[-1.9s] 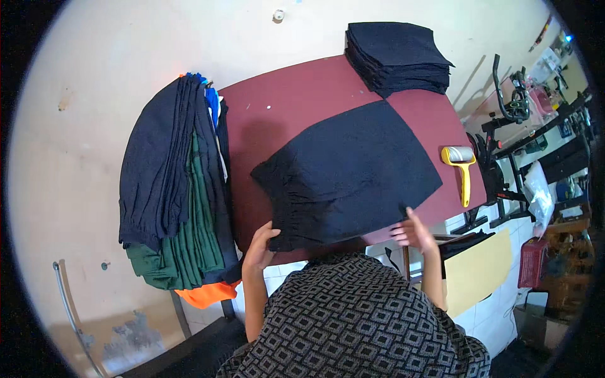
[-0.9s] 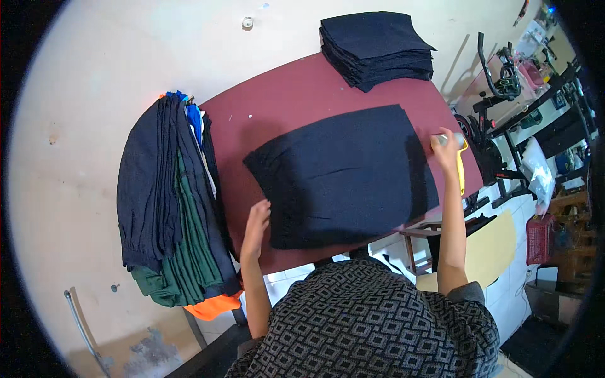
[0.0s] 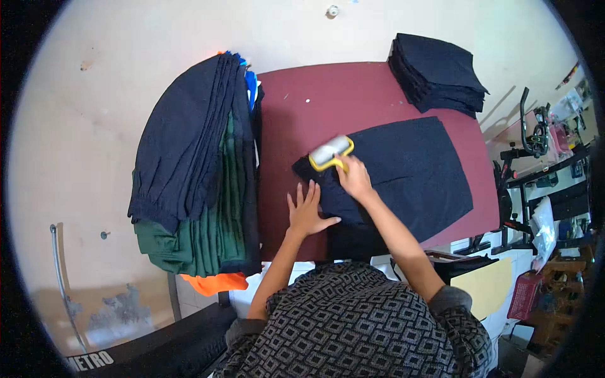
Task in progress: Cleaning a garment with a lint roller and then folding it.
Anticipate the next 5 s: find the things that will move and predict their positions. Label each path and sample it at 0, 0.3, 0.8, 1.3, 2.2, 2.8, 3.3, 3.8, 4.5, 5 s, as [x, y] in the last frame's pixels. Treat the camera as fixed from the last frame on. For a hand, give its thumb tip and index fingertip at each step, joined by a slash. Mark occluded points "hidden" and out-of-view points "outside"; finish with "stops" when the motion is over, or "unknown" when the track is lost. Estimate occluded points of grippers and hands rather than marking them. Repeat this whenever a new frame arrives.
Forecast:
dark navy shorts: [392, 184] [384, 182] [388, 186] [380, 183] [376, 188] [377, 186] [378, 190] [374, 184] [367, 186] [369, 189]
yellow lint roller: [334, 157] [351, 185] [360, 179] [368, 232] [385, 183] [421, 195] [418, 162] [450, 177] [480, 197] [483, 202]
left hand: [338, 221]/[314, 185] [332, 220]/[314, 185] [331, 220]/[321, 196] [331, 219]/[323, 198] [329, 222]/[322, 199] [329, 224]/[320, 200] [324, 223]/[314, 200] [324, 206]/[303, 193] [305, 211]/[281, 203] [391, 152]/[392, 142]
right hand: [341, 170]/[338, 156] [358, 201]/[357, 185] [366, 194]/[368, 181] [369, 251]/[373, 235] [393, 200]/[392, 183] [428, 204]/[430, 191] [424, 178]/[423, 162] [453, 190]/[454, 178] [479, 209]/[482, 198] [455, 209]/[465, 198]

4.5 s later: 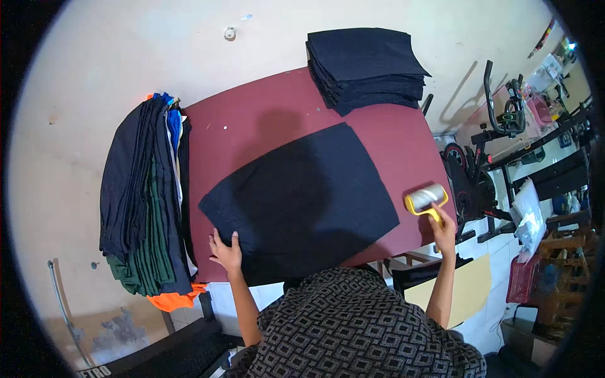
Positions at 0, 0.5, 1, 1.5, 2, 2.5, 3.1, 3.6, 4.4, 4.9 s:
dark navy shorts: [298, 203] [301, 205] [309, 201] [312, 230] [236, 104] [286, 230] [297, 206] [296, 207] [279, 208] [280, 211]
left hand: [236, 234]/[215, 228] [307, 169]/[307, 158] [337, 142]/[331, 124] [203, 192]/[198, 182] [98, 123]/[96, 119] [210, 298]/[217, 292] [237, 201]/[226, 190] [261, 225]/[244, 208] [232, 231]/[215, 215] [241, 246]/[239, 242]
right hand: [429, 217]/[431, 203] [393, 221]/[405, 208] [381, 227]/[394, 216] [418, 236]/[436, 210] [325, 5]/[333, 3] [380, 280]/[378, 271] [337, 175]/[347, 162] [334, 204]/[342, 185] [310, 266]/[309, 263] [311, 246]/[319, 248]

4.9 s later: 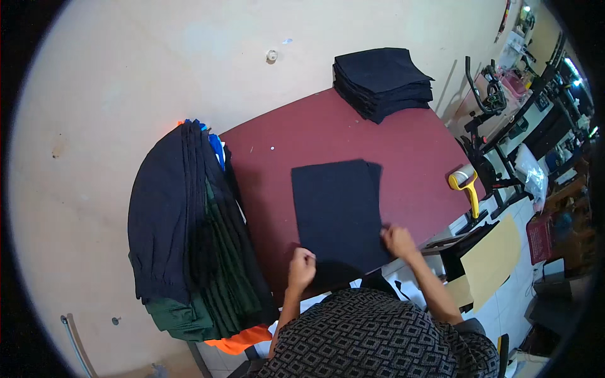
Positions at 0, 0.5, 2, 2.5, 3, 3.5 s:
dark navy shorts: [338, 217] [324, 229] [374, 180] [389, 55] [375, 69] [375, 69]
left hand: [312, 258]/[308, 255] [272, 249]/[266, 245] [330, 197]/[317, 192] [350, 44]/[343, 41] [371, 111]/[349, 98] [292, 237]/[262, 254]
right hand: [380, 238]/[386, 239] [330, 182]/[329, 178] [419, 163]/[415, 161] [425, 51]/[422, 50] [418, 72]/[423, 67] [412, 84]/[413, 79]

